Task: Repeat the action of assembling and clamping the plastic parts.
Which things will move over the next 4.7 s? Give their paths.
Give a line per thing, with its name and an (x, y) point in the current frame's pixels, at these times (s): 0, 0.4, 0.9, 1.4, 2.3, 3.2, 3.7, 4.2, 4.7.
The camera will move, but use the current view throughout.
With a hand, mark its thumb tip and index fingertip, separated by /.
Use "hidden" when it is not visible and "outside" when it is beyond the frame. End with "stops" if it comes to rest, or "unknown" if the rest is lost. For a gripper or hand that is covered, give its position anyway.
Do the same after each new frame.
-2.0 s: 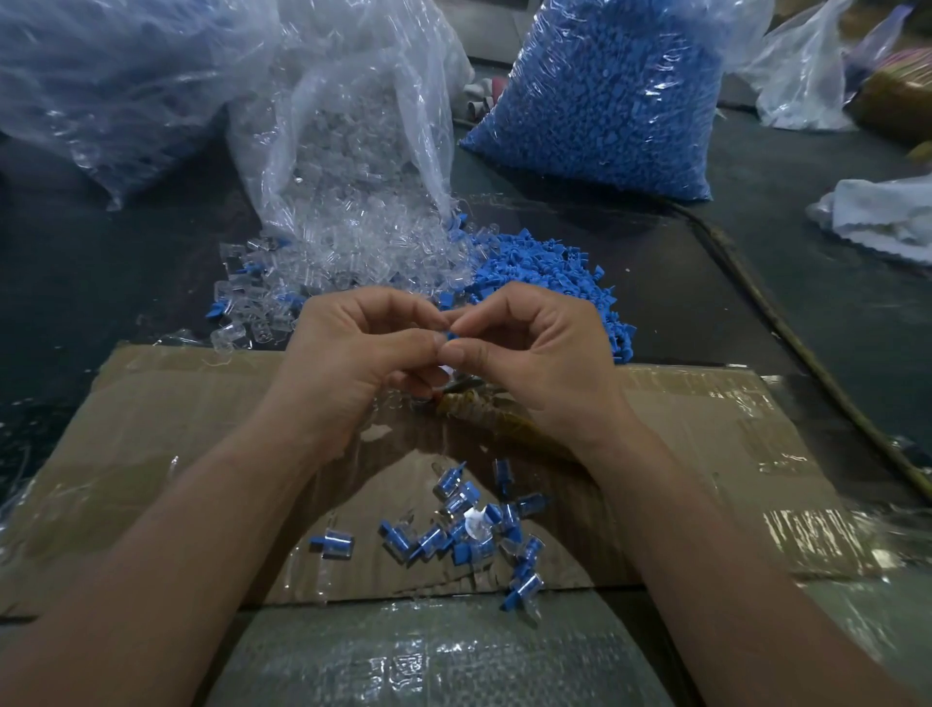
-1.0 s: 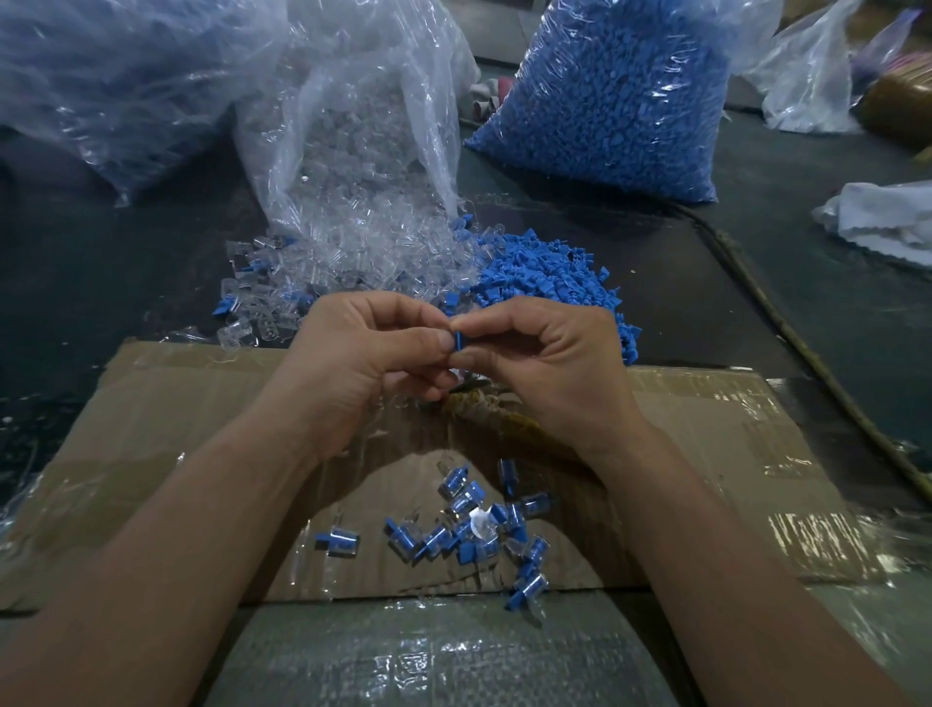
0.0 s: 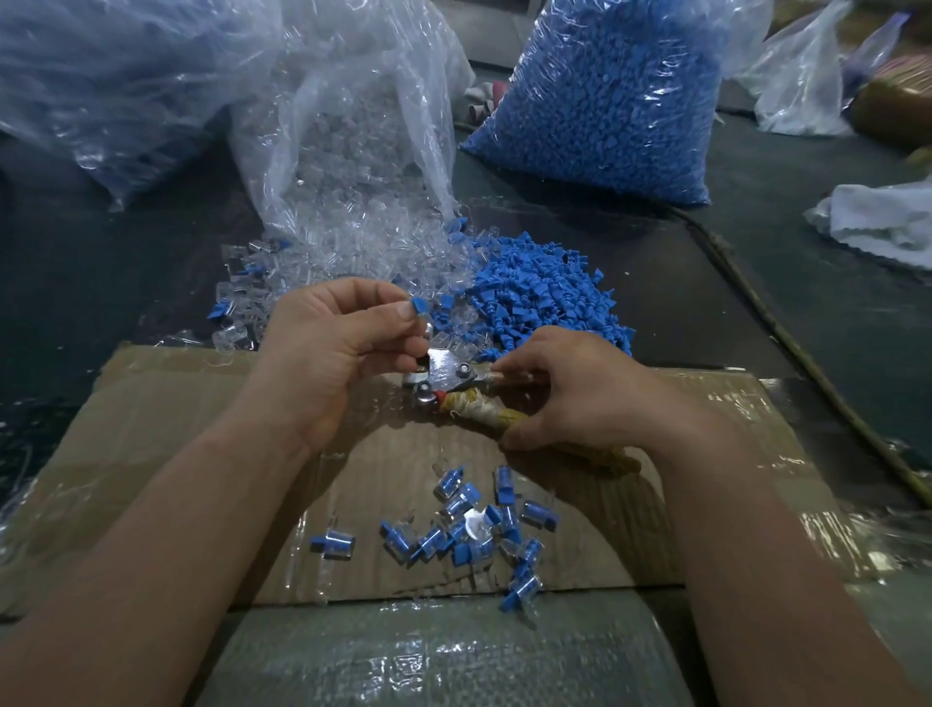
metal pliers with yellow wrapped handle: (498, 407) (502, 378) (520, 314) (491, 330) (484, 340) (526, 319) (497, 365) (487, 398) (484, 405)
blue and clear plastic assembly: (418, 306) (399, 289) (398, 289) (404, 291) (404, 296) (469, 373) (487, 485) stops
left hand: (415, 318)/(413, 308) (398, 302)/(397, 290) (403, 298)/(396, 289) (408, 299)/(403, 287) (411, 301)/(412, 293) (458, 383)/(464, 374) (485, 442)/(495, 440) (356, 323)/(339, 264) (359, 325)/(357, 307)
right hand: (487, 439)/(478, 367) (517, 387)/(509, 388) (504, 332)/(520, 318) (473, 349)/(492, 331) (457, 359)/(485, 356) (495, 342)/(527, 319) (462, 403)/(491, 344) (452, 446)/(475, 366) (457, 440)/(470, 367)

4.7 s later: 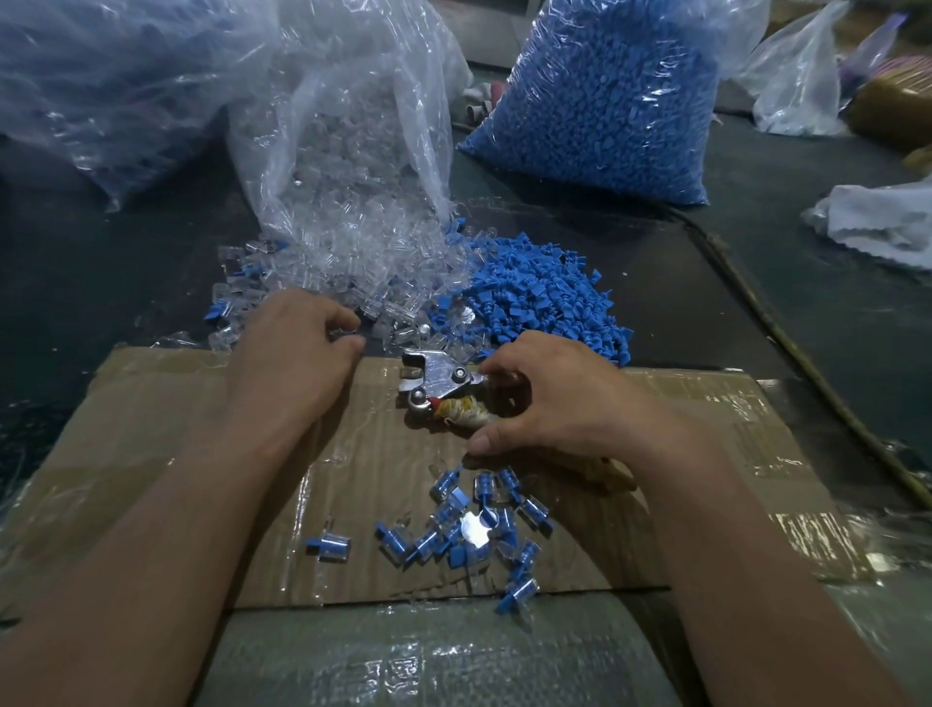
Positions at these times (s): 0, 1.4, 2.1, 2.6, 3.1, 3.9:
clear plastic housing: (354, 329) (410, 320) (434, 330) (442, 333) (437, 334) (444, 341)
small blue plastic insert: hidden (488, 355) (447, 333) (451, 326) (444, 334) (451, 341)
left hand: (356, 326)/(354, 308) (402, 317)/(403, 311) (435, 333)/(433, 323) (452, 344)/(449, 331) (444, 344)/(436, 334) (444, 355)/(439, 339)
right hand: (454, 441)/(467, 368) (489, 345)/(488, 350) (457, 326)/(447, 319) (439, 331)/(443, 310) (431, 363)/(429, 317) (441, 359)/(442, 297)

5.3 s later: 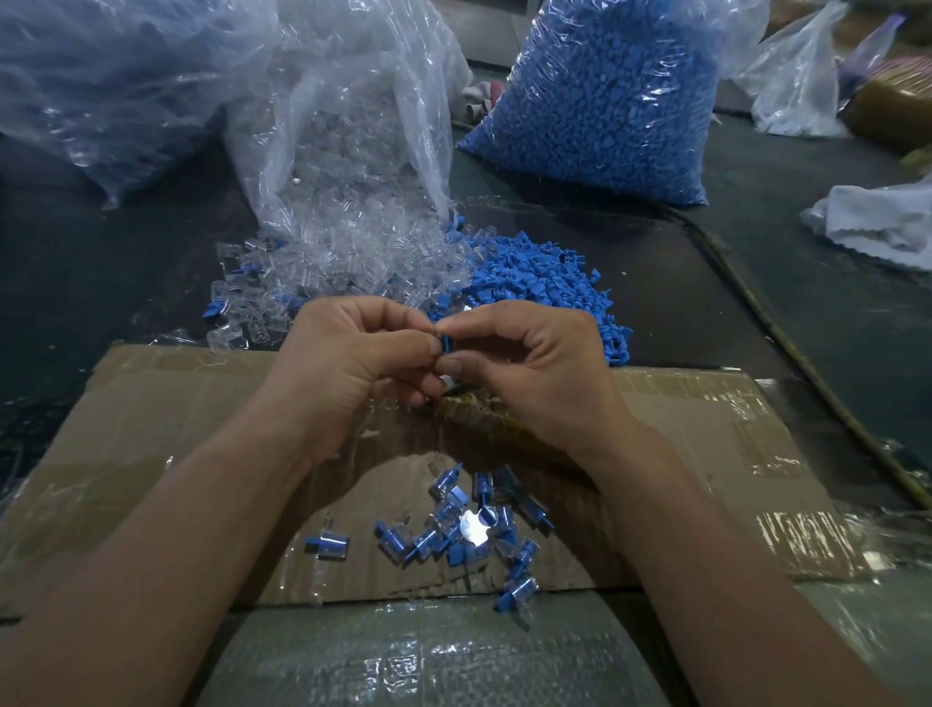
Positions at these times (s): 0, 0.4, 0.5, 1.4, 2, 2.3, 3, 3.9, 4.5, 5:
metal pliers with yellow wrapped handle: (488, 413) (494, 414) (494, 413) (525, 315) (486, 322) (475, 330) (472, 336) (484, 379) (482, 400) (479, 396)
clear plastic housing: (441, 344) (425, 323) (425, 323) (400, 297) (401, 289) (397, 286) (396, 288) (493, 481) (504, 519) (504, 519)
small blue plastic insert: (447, 344) (427, 320) (426, 320) (395, 295) (393, 284) (388, 280) (390, 283) (487, 491) (501, 527) (501, 527)
left hand: (442, 353)/(436, 344) (424, 330)/(418, 321) (423, 329)/(416, 320) (398, 310)/(395, 301) (398, 301)/(395, 291) (396, 299)/(392, 287) (396, 300)/(393, 295) (488, 483)/(501, 462) (337, 311)/(335, 274) (340, 321)/(352, 310)
right hand: (436, 367)/(431, 317) (496, 452)/(485, 364) (496, 463)/(484, 368) (525, 338)/(540, 323) (471, 346)/(492, 330) (461, 358)/(483, 339) (464, 366)/(474, 349) (455, 423)/(479, 357) (456, 435)/(478, 368) (451, 396)/(478, 376)

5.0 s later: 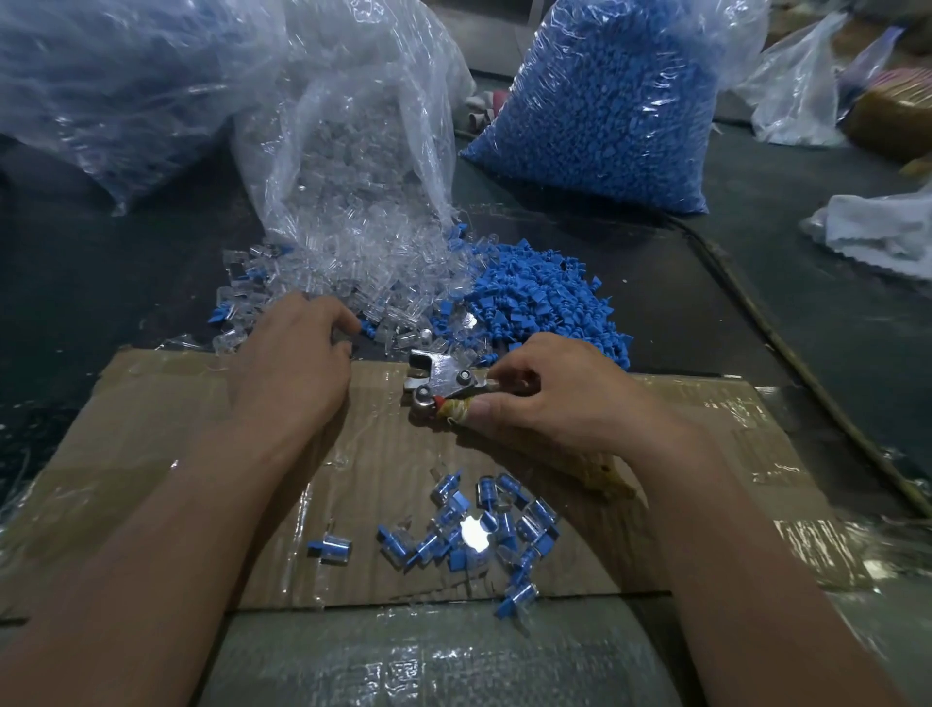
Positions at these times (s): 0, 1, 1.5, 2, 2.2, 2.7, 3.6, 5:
metal pliers with yellow wrapped handle: (481, 402) (493, 420) stops
clear plastic housing: hidden (420, 312) (440, 326) (449, 336) (445, 335) (443, 333) (451, 354) (449, 348)
small blue plastic insert: hidden (497, 355) (504, 320) (458, 330) (455, 332) (451, 330) (456, 352) (458, 346)
left hand: (344, 327)/(355, 316) (406, 316)/(416, 309) (430, 341)/(439, 319) (439, 353)/(446, 327) (435, 351)/(442, 326) (436, 351)/(451, 325) (458, 367)/(459, 352) (443, 366)/(449, 345)
right hand: (453, 402)/(479, 382) (504, 348)/(506, 352) (483, 330)/(496, 300) (448, 340)/(452, 312) (451, 341)/(450, 319) (440, 360)/(441, 307) (445, 379)/(463, 347) (454, 368)/(439, 325)

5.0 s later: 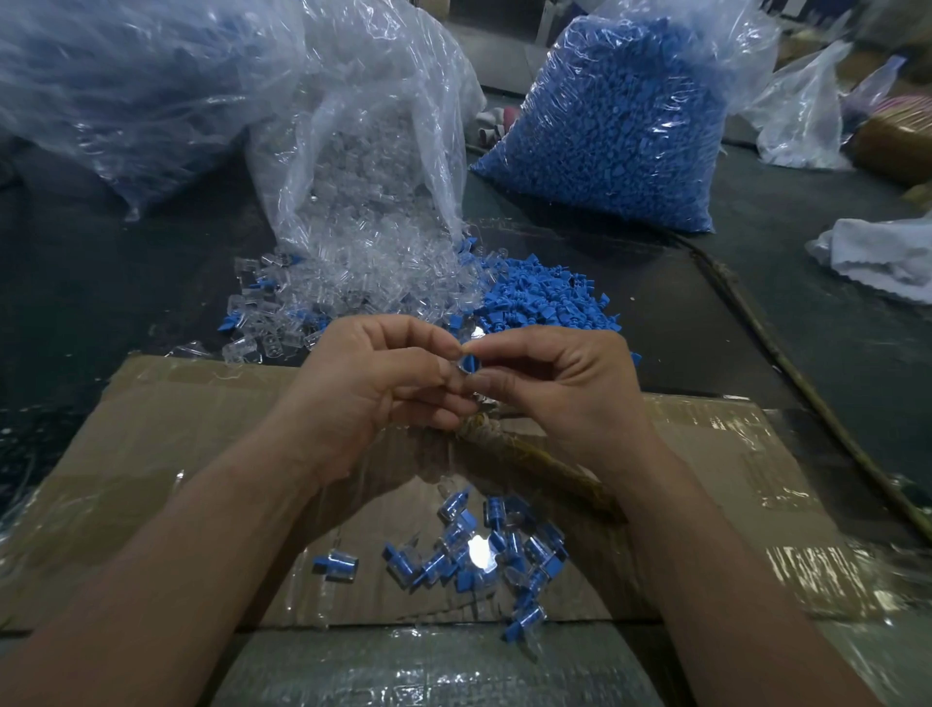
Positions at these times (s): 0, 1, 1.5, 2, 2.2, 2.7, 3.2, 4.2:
metal pliers with yellow wrapped handle: (507, 443) (503, 433) (502, 405) (527, 340) (501, 358) stops
clear plastic housing: (462, 364) (434, 336) (425, 326) stops
small blue plastic insert: (470, 363) (435, 332) (424, 321) stops
left hand: (455, 383)/(461, 362) (432, 349)/(429, 337) (423, 340)/(421, 329) stops
right hand: (465, 385)/(452, 342) (495, 476)/(492, 391) (493, 421)/(502, 402) (525, 375)/(533, 349) (504, 388)/(511, 355) (487, 399)/(502, 383) (495, 399)/(496, 387) (499, 394)/(495, 360)

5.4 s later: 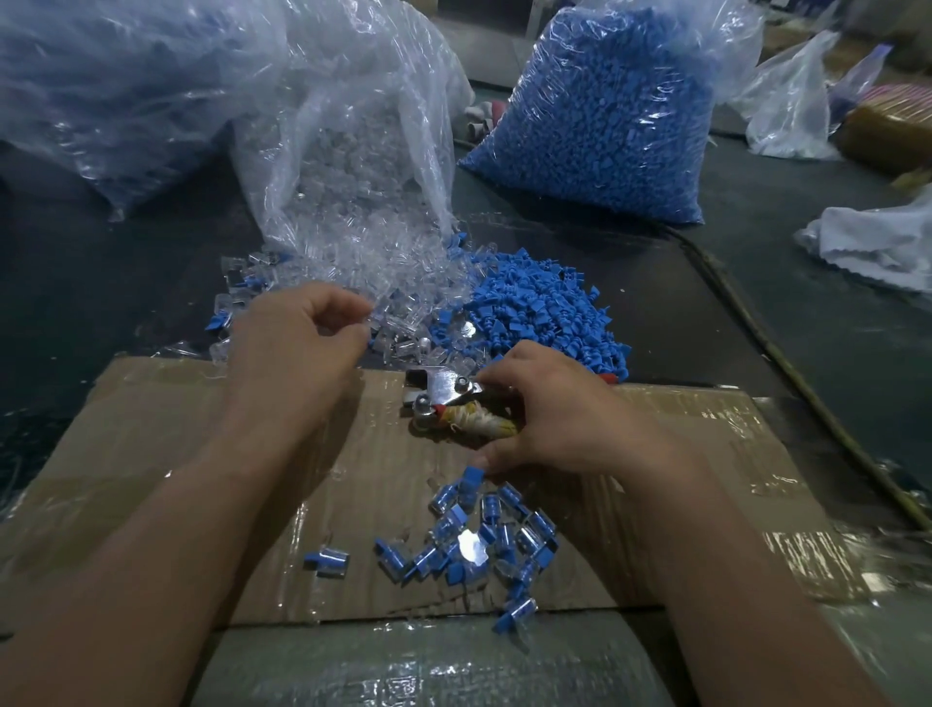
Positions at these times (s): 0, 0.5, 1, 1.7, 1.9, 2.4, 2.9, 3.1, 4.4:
metal pliers with yellow wrapped handle: (488, 414) (490, 419) (498, 434) stops
clear plastic housing: hidden (388, 349) (385, 324) (404, 332) (410, 330) (433, 339) (438, 345) (441, 347) (446, 354)
small blue plastic insert: hidden hidden hidden hidden (513, 347) (468, 335) (451, 345) (453, 349) (453, 354)
left hand: (365, 324)/(374, 306) (408, 349)/(389, 335) (380, 327)/(380, 325) (399, 331)/(400, 321) (405, 332)/(404, 322) (431, 344)/(431, 332) (447, 353)/(449, 334) (448, 359)/(452, 338) (455, 361)/(450, 351)
right hand: (455, 464)/(458, 373) (451, 432)/(460, 381) (498, 350)/(498, 353) (507, 354)/(492, 336) (528, 334)/(497, 326) (467, 347)/(460, 321) (453, 365)/(439, 325) (452, 365)/(444, 324) (445, 368)/(439, 331)

